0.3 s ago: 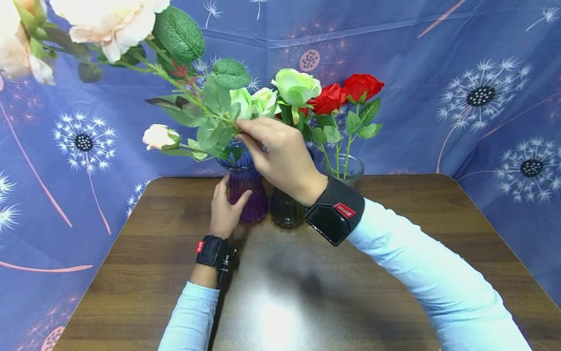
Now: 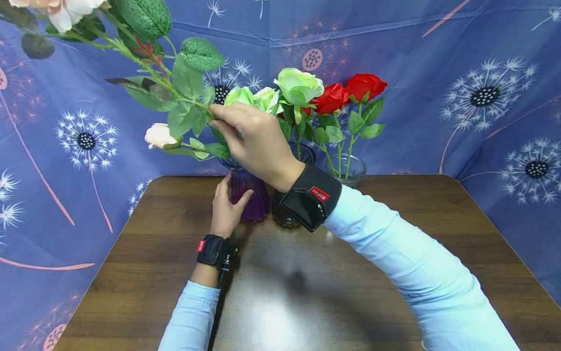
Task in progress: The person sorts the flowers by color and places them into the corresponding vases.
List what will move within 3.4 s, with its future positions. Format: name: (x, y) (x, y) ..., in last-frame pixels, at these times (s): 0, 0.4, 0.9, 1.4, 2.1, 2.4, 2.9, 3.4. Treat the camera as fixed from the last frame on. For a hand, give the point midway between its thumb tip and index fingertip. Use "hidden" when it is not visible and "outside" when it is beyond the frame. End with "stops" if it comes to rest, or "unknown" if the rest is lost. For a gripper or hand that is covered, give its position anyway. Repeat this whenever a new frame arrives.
pale pink flower stem with two blooms and a bud: (131, 57) (131, 61) (162, 83) (189, 90) (182, 116) (188, 120) (196, 125) (198, 126)
right hand: (212, 115) (204, 113) (224, 129) (237, 140) (239, 150) (237, 149) stops

